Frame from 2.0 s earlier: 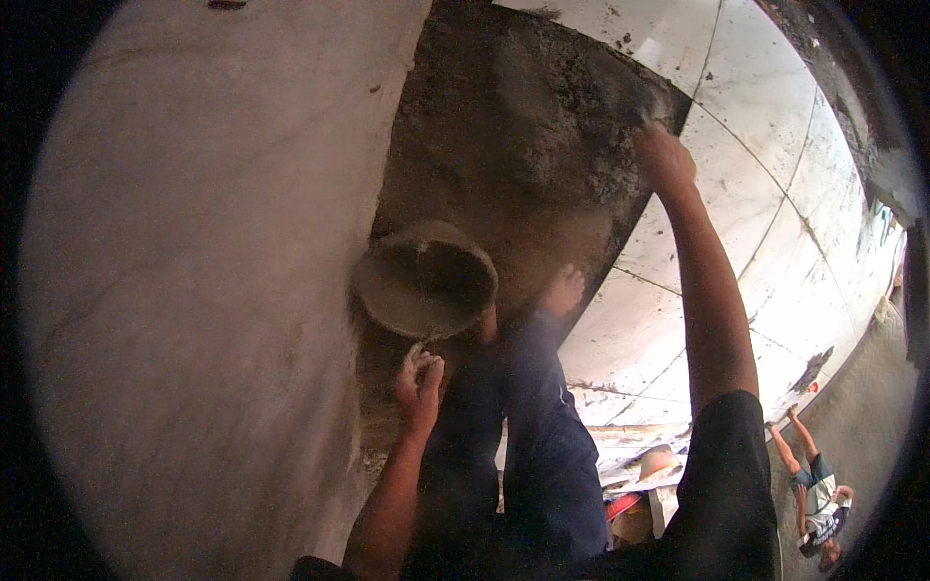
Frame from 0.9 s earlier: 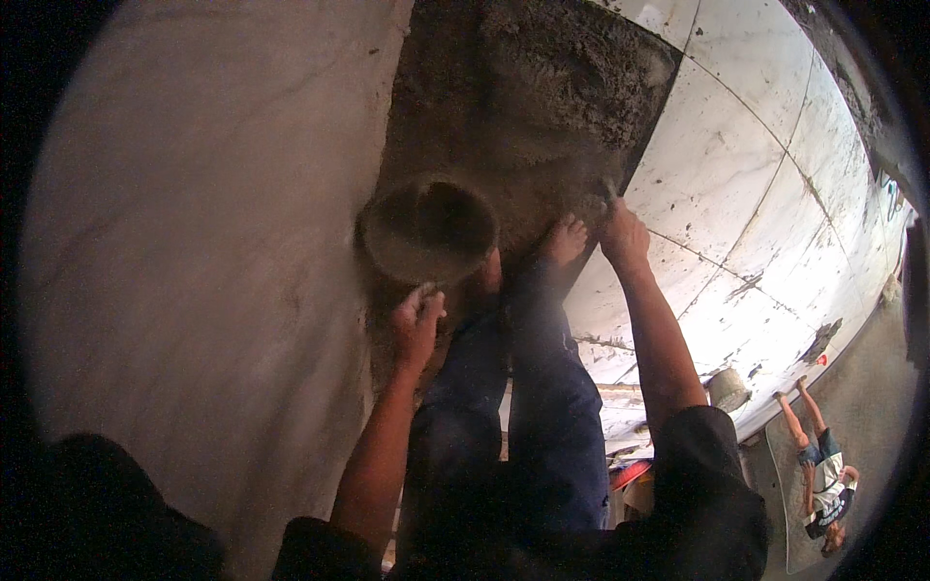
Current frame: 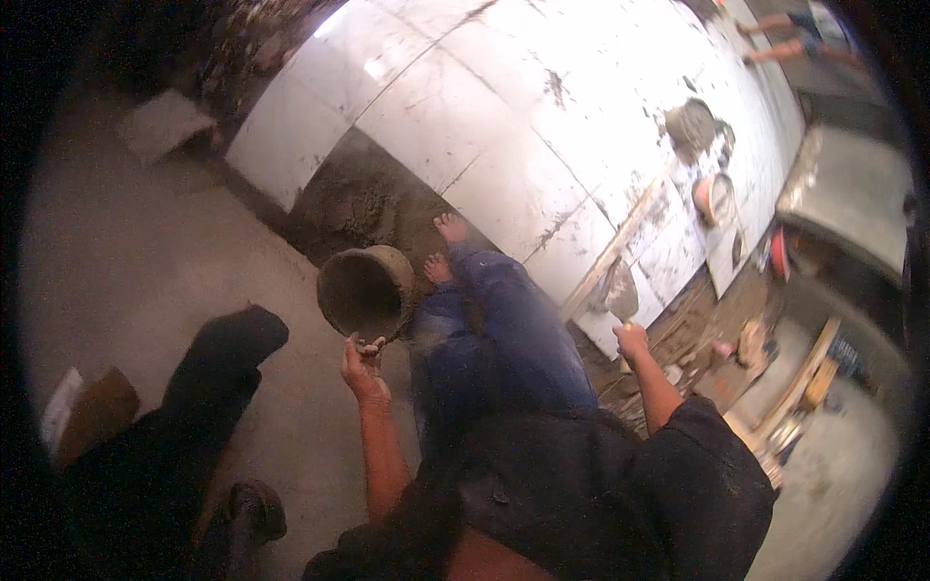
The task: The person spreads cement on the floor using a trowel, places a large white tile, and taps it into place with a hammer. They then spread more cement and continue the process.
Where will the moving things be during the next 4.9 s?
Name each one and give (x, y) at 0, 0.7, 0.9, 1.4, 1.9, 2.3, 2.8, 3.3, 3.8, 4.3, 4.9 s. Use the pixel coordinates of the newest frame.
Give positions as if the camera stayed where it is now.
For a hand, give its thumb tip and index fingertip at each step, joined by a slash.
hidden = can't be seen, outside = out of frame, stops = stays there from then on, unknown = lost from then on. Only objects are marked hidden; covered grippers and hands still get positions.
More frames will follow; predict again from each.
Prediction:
gray cement bucket: (368, 293) (381, 340) (389, 343) (443, 319) (455, 274) (442, 307) (439, 335) (470, 393) (473, 390) (457, 424) (459, 418)
metal trowel with wooden handle: (622, 301) (569, 390) (583, 402) (573, 424) (575, 416) (575, 421) (601, 423) (605, 433) (652, 336) (652, 282) (659, 300)
left hand: (348, 343)/(358, 336) (348, 352)/(353, 354) (350, 355)/(358, 357) (414, 314)/(413, 318) (426, 294)/(421, 297) (422, 308)/(419, 312) (413, 354)/(411, 355) (441, 409)/(447, 407) (462, 431)/(456, 431) (466, 465)/(458, 468) (472, 458)/(461, 460)
right hand: (614, 328)/(619, 334) (558, 413)/(557, 416) (570, 420)/(572, 424) (557, 443)/(559, 442) (562, 436)/(559, 435) (557, 445)/(557, 444) (593, 441)/(589, 445) (598, 446)/(597, 449) (649, 359)/(648, 355) (656, 302)/(654, 298) (660, 318)/(658, 314)

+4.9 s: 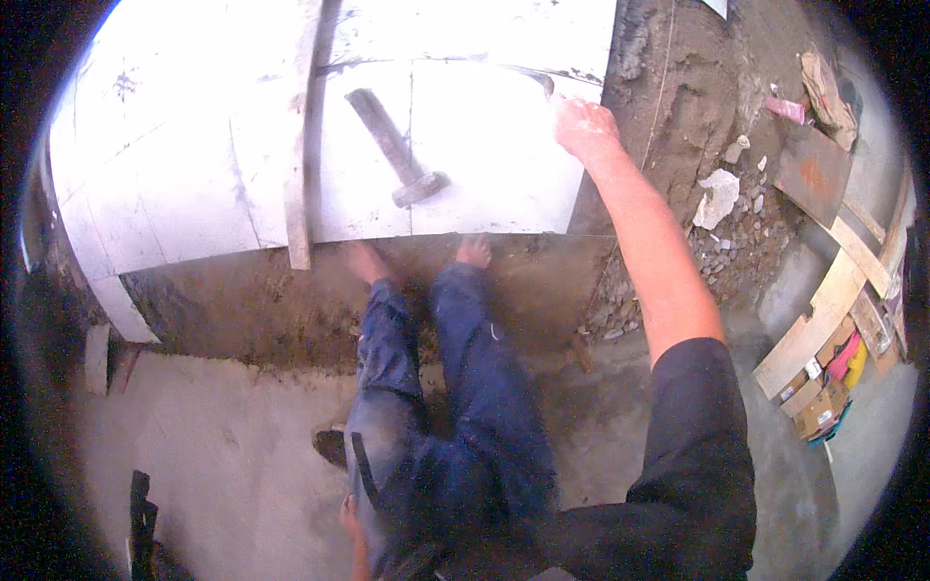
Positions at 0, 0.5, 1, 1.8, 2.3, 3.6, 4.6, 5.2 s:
gray cement bucket: (331, 446) (318, 454) (338, 450) (340, 444) (345, 446) (365, 453) (346, 443) (338, 442)
metal trowel with wooden handle: (535, 78) (665, 133) (422, 147) (418, 119) (426, 115) (484, 54) (411, 120) (417, 137)
left hand: (355, 491)/(357, 489) (341, 500)/(340, 498) (356, 499)/(355, 496) (360, 497)/(361, 493) (366, 498)/(363, 496) (389, 499)/(384, 496) (364, 487)/(356, 484) (363, 487)/(355, 484)
right hand: (566, 114)/(564, 108) (662, 157)/(667, 156) (437, 158)/(436, 165) (439, 142)/(436, 156) (444, 126)/(441, 150) (531, 85)/(535, 74) (389, 144)/(388, 160) (393, 171)/(405, 172)

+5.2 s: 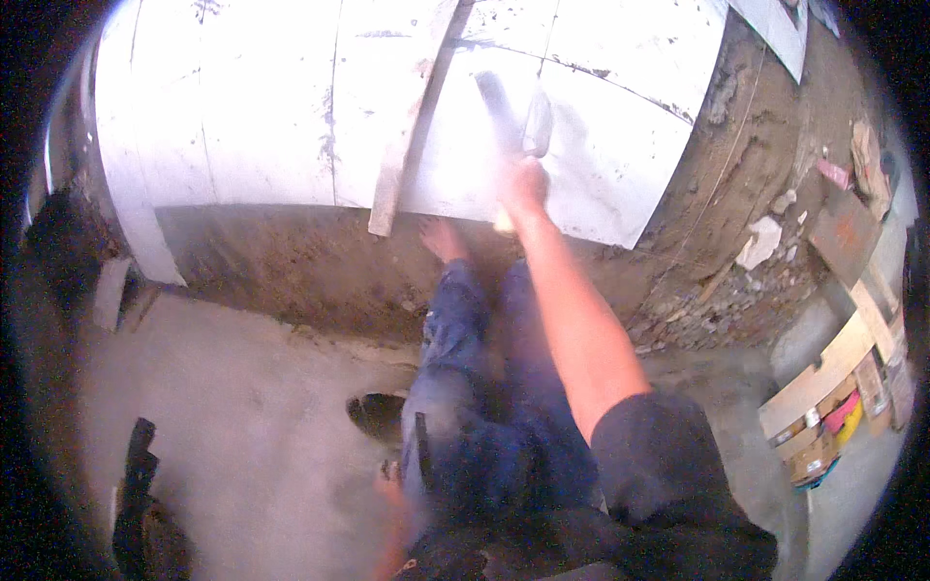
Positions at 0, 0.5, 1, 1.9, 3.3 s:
gray cement bucket: (376, 415) (398, 421) (404, 423) (394, 420) (394, 418)
metal trowel with wooden handle: (535, 132) (592, 68) (624, 79) (717, 146) (652, 103)
left hand: (397, 465)/(386, 461) (414, 470)/(402, 467) (427, 478)/(417, 475) (415, 478)/(405, 472) (414, 467)/(401, 464)
right hand: (508, 158)/(515, 162) (621, 111)/(634, 100) (656, 128)/(663, 115) (728, 194)/(739, 192) (685, 146)/(684, 134)

